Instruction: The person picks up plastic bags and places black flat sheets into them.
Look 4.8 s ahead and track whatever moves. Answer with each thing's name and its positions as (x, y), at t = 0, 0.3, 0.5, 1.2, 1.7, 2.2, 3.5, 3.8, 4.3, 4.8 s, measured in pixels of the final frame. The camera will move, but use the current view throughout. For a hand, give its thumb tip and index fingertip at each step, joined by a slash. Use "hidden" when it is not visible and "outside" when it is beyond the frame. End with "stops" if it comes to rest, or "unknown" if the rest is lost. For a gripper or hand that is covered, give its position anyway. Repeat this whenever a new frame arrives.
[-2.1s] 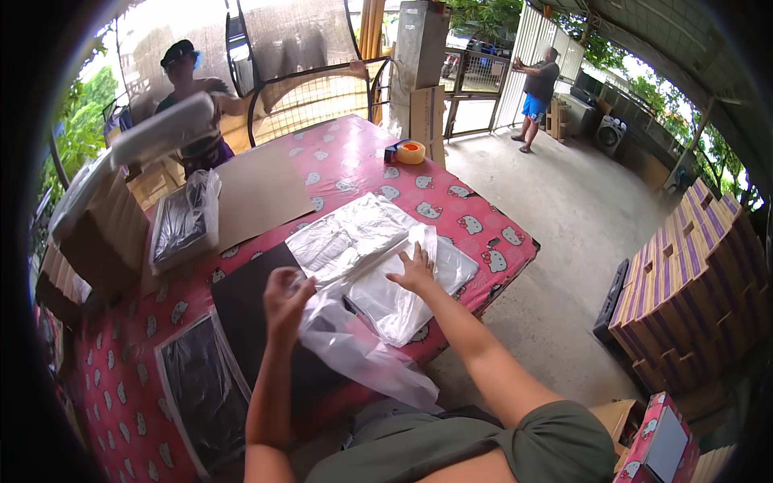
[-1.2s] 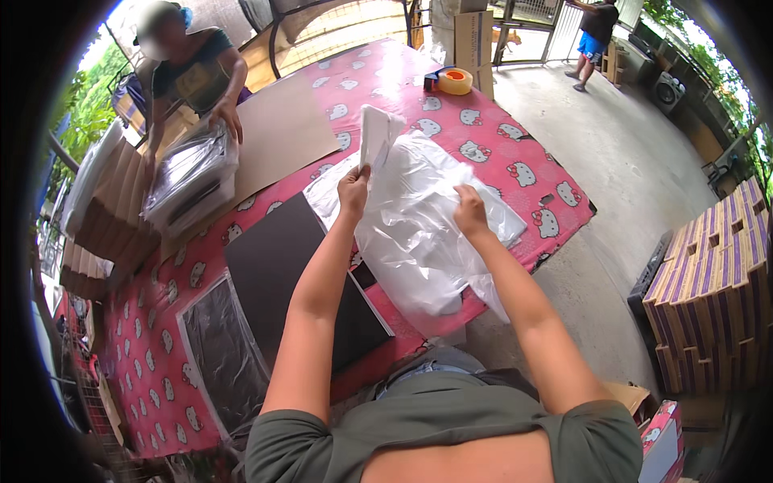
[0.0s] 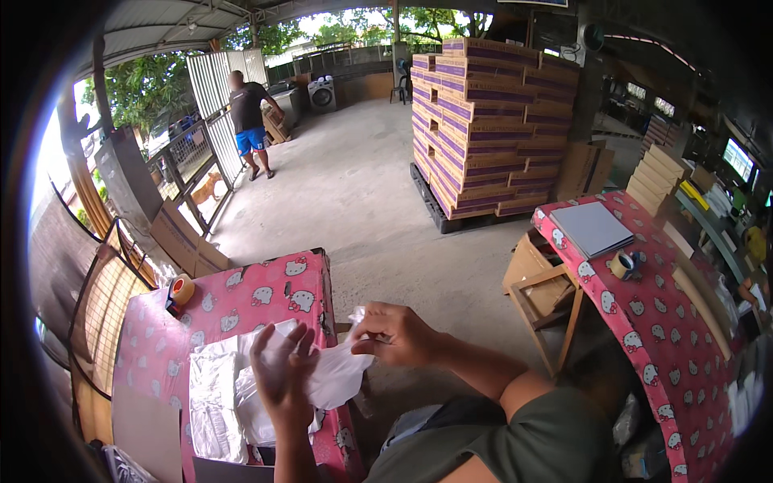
clear plastic bag: (329, 372) (349, 381) (361, 381) (371, 367) (375, 363) (338, 383) outside outside outside outside
left hand: (300, 357)/(276, 326) (308, 354)/(314, 345) (316, 358)/(316, 349) (296, 343)/(301, 337) (301, 363)/(292, 339) (295, 391)/(289, 371) outside outside outside outside
right hand: (356, 355)/(359, 341) (377, 353)/(386, 347) (379, 360)/(388, 348) (375, 335)/(386, 329) (353, 332)/(360, 328) (315, 344)/(317, 338) (299, 482)/(305, 481) outside (294, 467)/(300, 472) (303, 464)/(309, 473)

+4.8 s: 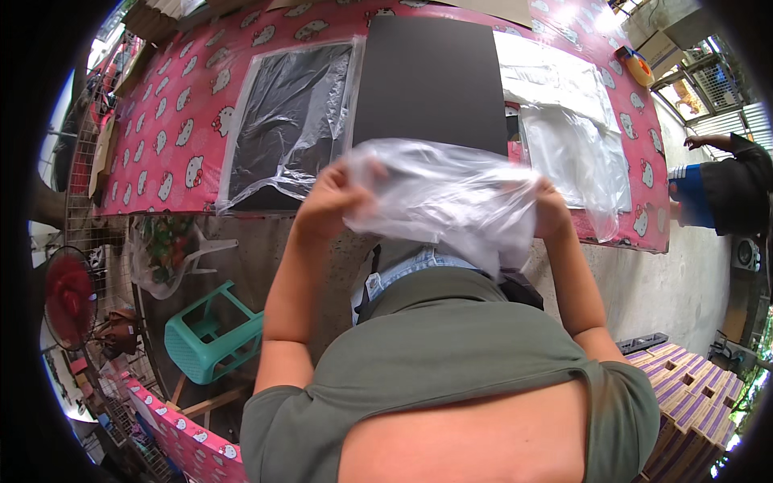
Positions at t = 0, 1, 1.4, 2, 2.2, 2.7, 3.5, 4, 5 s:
clear plastic bag: (444, 199) (437, 196) (487, 202) (469, 217) (484, 199) outside outside (435, 89) (426, 151)
black sheet with white back: (430, 87) (437, 105) (461, 110) (458, 123) (470, 121) outside (442, 3) (439, 127) (427, 157)
left hand: (359, 198)/(375, 191) (361, 181)/(359, 187) (416, 201)/(413, 202) (379, 209)/(372, 205) (326, 182)/(324, 153) (321, 20)/(328, 19) (337, 65)/(334, 60) (345, 148)/(343, 134) (345, 212)/(340, 208)
right hand: (527, 189)/(508, 187) (515, 190)/(510, 183) (553, 184)/(562, 162) (545, 200)/(546, 180) (599, 171)/(588, 153) (546, 33)/(547, 48) (534, 72)/(533, 62) (521, 164)/(522, 152) (503, 249)/(501, 231)

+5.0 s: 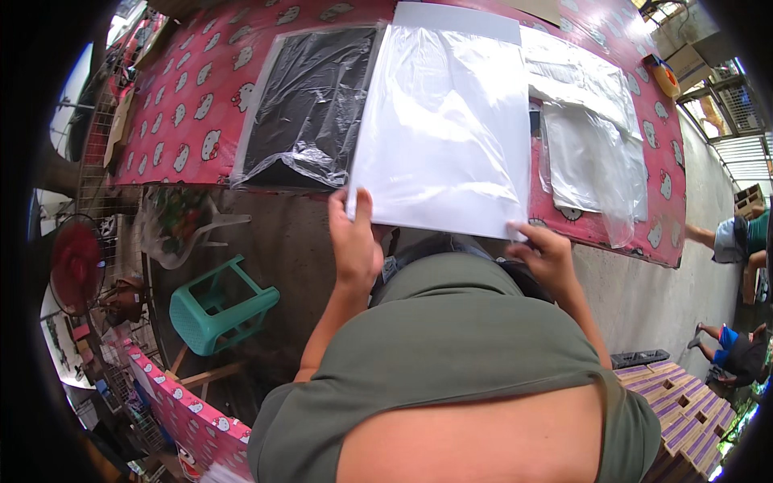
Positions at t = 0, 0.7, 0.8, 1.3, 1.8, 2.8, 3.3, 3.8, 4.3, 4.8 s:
clear plastic bag: (444, 133) (297, 104) (310, 101) (318, 99) (539, 126) stops
black sheet with white back: (444, 139) (302, 106) (314, 105) (315, 102) (418, 89) stops
clear plastic bag: (594, 171) (594, 171) (594, 171) (594, 171) (597, 176) (601, 303) (541, 279) (578, 294) (567, 292) (577, 277)
left hand: (359, 189)/(354, 185) (234, 142)/(232, 137) (244, 148)/(241, 141) (223, 166)/(217, 168) (509, 181)/(519, 128) (574, 264)/(585, 247) (558, 231)/(572, 211) (527, 232)/(539, 228) (486, 214)/(500, 205) (486, 211)/(495, 200)
right hand: (515, 242)/(514, 223) (341, 176)/(345, 175) (348, 184)/(351, 181) (504, 167)/(519, 145) (571, 224)/(574, 222) (657, 326)/(656, 326) (554, 315)/(557, 305) (626, 347)/(622, 334) (646, 303)/(635, 303) (642, 307)/(631, 295)

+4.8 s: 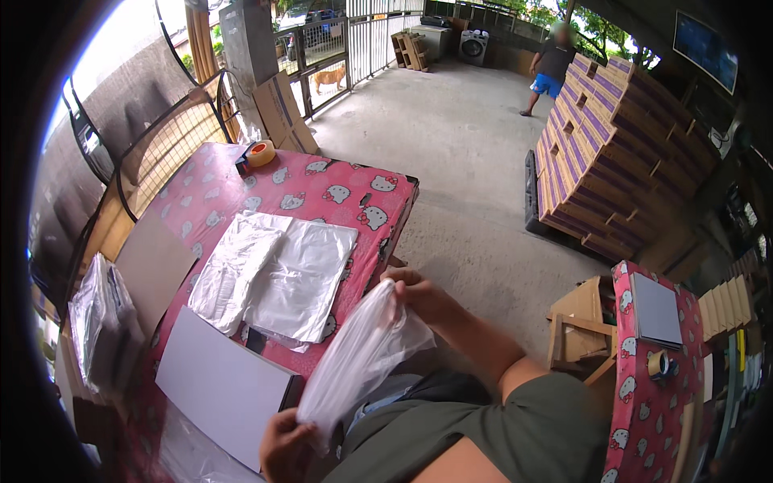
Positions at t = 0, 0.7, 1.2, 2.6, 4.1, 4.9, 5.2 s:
clear plastic bag: (359, 359) (318, 396) (293, 429) (192, 406) (239, 403) (250, 421) (258, 424)
black sheet with white back: (223, 384) (223, 384) (223, 384) (207, 415) (265, 420) (261, 431) (267, 430)
left hand: (290, 427)/(288, 414) (223, 410)/(244, 399) (248, 465)/(244, 459) outside/(162, 477) (266, 475)/(229, 466) outside outside
right hand: (385, 300)/(374, 310) (407, 363)/(400, 357) (320, 381)/(320, 376) (212, 312)/(195, 315) (302, 370)/(304, 372) (316, 388)/(295, 359) (316, 389)/(300, 376)

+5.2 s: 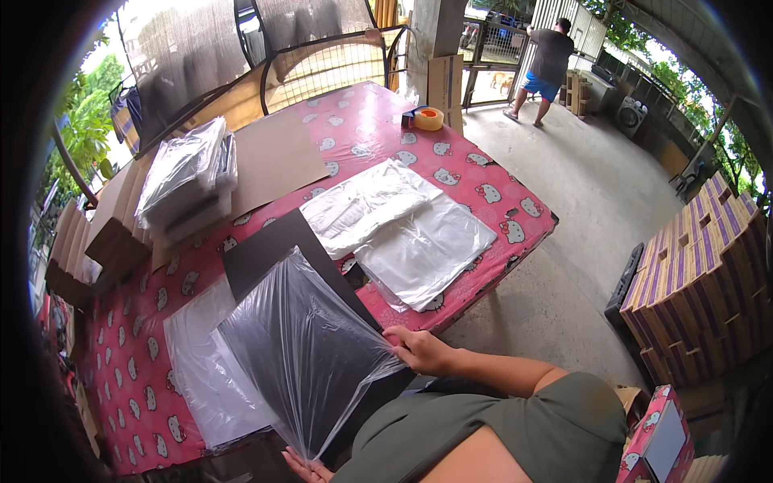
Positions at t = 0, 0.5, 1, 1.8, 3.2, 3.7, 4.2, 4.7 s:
clear plastic bag: (308, 350) (299, 347) (311, 346) (245, 357) (214, 374) (210, 370) stops
black sheet with white back: (314, 360) (304, 356) (314, 350) (249, 360) (217, 376) (212, 372) stops
left hand: (302, 462)/(277, 450) (294, 462)/(278, 451) (304, 454)/(284, 446) (247, 448)/(239, 442) (209, 445)/(208, 445) (200, 438)/(199, 439) (202, 453)/(200, 452) (210, 397)/(206, 389)
right hand: (396, 350)/(389, 332) (379, 363)/(376, 328) (415, 372)/(401, 348) (336, 386)/(334, 381) (320, 356)/(311, 340) (417, 278)/(420, 273) (420, 298)/(423, 292) (418, 282)/(423, 275)

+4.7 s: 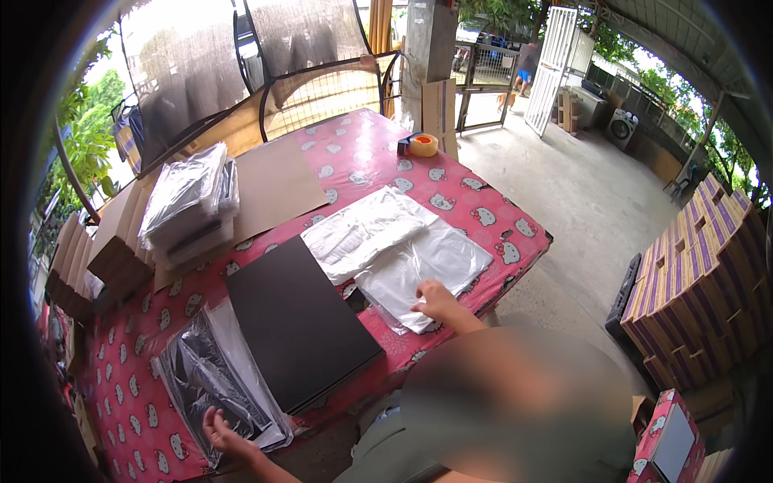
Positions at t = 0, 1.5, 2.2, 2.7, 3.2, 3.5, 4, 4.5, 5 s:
clear plastic bag: (425, 272) (412, 269) (389, 311) (376, 357) (374, 373) (373, 366) (294, 388) (293, 382) (294, 367)
clear plastic bag: hidden hidden hidden hidden hidden hidden (546, 267) (369, 277) (381, 290)
left hand: (212, 418)/(208, 410) (329, 372)/(300, 349) (371, 363)/(365, 353) (312, 364)/(333, 376) (326, 372)/(342, 378) (301, 375)/(319, 394) (192, 423)/(208, 420) (208, 422)/(218, 413) (205, 408)/(217, 394)
right hand: (416, 305)/(420, 299) (402, 292)/(395, 287) (394, 353)/(389, 337) (417, 328)/(413, 321) (388, 362)/(379, 357) (414, 326)/(407, 321) (605, 245)/(604, 241) (400, 321)/(403, 318) (383, 304)/(387, 270)

